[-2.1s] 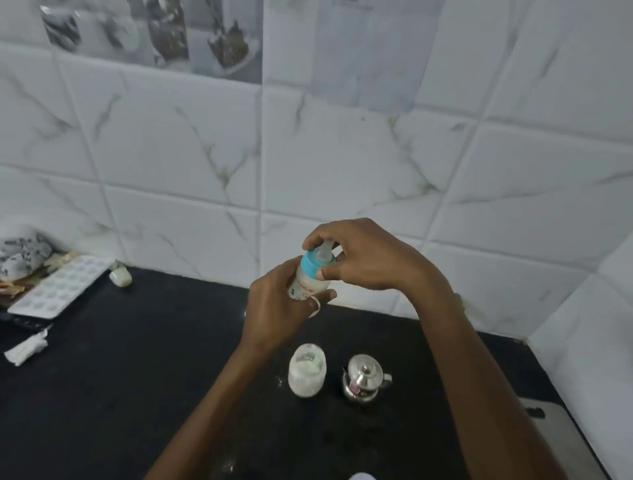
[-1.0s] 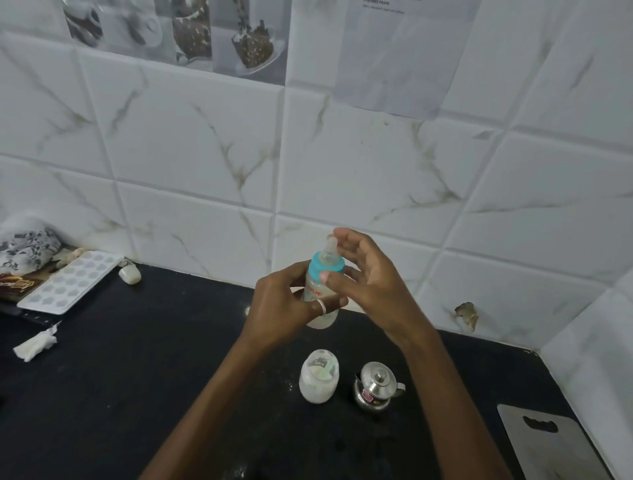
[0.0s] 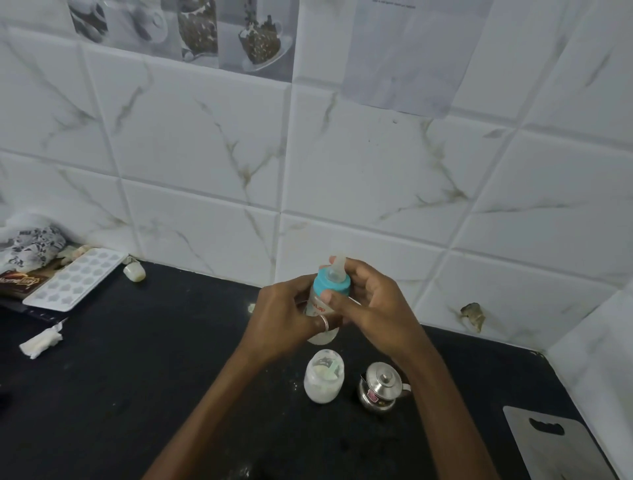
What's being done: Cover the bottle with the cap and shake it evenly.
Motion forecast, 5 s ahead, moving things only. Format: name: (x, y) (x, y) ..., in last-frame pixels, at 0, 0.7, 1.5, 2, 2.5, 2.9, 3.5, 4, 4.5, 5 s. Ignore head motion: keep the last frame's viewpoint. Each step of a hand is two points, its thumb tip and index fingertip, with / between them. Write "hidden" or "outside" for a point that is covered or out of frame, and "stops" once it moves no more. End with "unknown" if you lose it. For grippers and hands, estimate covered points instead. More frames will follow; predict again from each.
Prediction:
baby bottle with blue cap: (327, 302) (384, 284) (396, 274) (371, 275) (362, 261) (371, 258) (388, 263) (336, 297) (360, 278) (391, 265)
left hand: (344, 316)/(333, 279) (352, 345)/(318, 277) (313, 330)/(293, 290) (304, 325)/(307, 309) (309, 305)/(310, 290) (307, 304)/(309, 287) (306, 301)/(304, 285) (302, 316)/(304, 286) (304, 307)/(304, 287) (304, 302)/(301, 287)
right hand: (324, 296)/(330, 262) (388, 269)/(386, 263) (419, 252)/(390, 242) (396, 250)/(369, 242) (390, 233)/(365, 228) (403, 231)/(373, 224) (408, 242)/(379, 242) (355, 267)/(333, 265) (389, 252)/(361, 246) (416, 245)/(385, 237)

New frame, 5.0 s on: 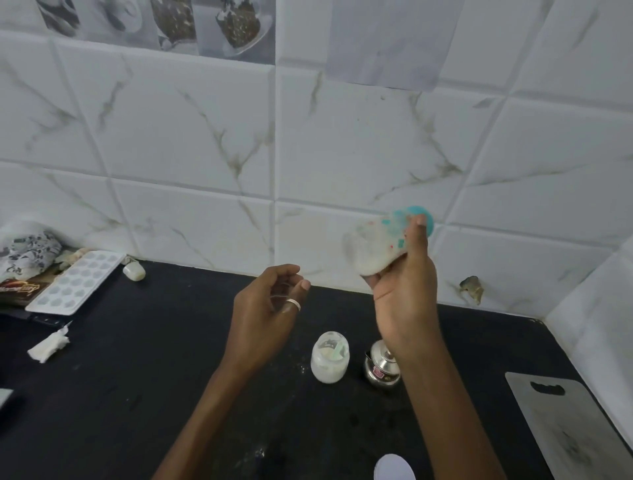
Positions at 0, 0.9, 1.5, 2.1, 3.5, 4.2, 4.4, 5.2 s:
baby bottle with blue cap: (387, 240) (349, 259) (378, 247) (353, 254) (345, 262) (323, 275) (308, 283) (284, 335)
left hand: (304, 285)/(300, 270) (307, 293)/(302, 274) (303, 291)/(300, 274) (304, 295)/(302, 276) (300, 291)/(295, 273) (294, 308)/(297, 267) (297, 317)/(303, 265) (283, 343)/(282, 321)
right hand: (409, 218)/(379, 214) (373, 230)/(344, 231) (409, 215)/(378, 211) (380, 225)/(354, 226) (369, 238)/(348, 231) (312, 273)/(331, 251) (292, 284)/(314, 259) (277, 347)/(287, 323)

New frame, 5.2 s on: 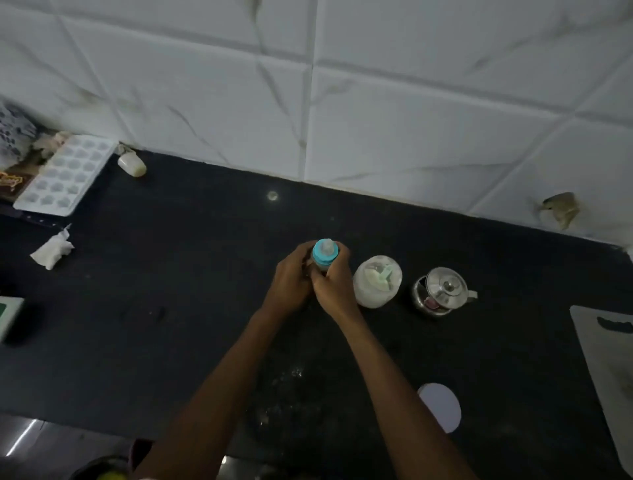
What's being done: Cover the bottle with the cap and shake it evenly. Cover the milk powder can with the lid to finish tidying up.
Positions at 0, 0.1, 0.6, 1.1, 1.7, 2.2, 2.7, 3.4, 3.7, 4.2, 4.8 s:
round pale lavender lid: (440, 407) (440, 407) (440, 407) (440, 407) (440, 407) (433, 379) (399, 277) (383, 276) stops
left hand: (322, 268)/(320, 242) (321, 271)/(321, 247) (321, 278)/(314, 248) (338, 329)/(324, 300) (401, 394)/(397, 353) (402, 373)/(395, 336) (391, 308)/(372, 263) (387, 300)/(360, 252) (388, 296)/(359, 251) (385, 296)/(355, 250) (381, 293)/(358, 253)
right hand: (314, 270)/(327, 245) (315, 273)/(326, 249) (309, 277)/(333, 250) (324, 318)/(347, 291) (417, 395)/(435, 374) (411, 382)/(426, 356) (381, 284)/(397, 250) (368, 292)/(379, 253) (369, 290)/(377, 251) (366, 283)/(398, 249) (368, 280)/(391, 254)

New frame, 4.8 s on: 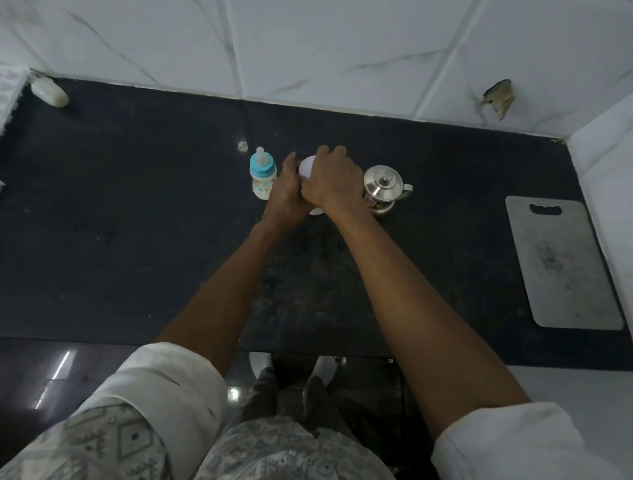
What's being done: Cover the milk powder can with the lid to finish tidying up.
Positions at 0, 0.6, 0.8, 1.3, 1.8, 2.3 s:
right hand: (303, 179)/(325, 152) (303, 173)/(322, 155) (303, 184)/(314, 148) (300, 172)/(327, 158) (305, 185)/(318, 151) (303, 196)/(311, 152)

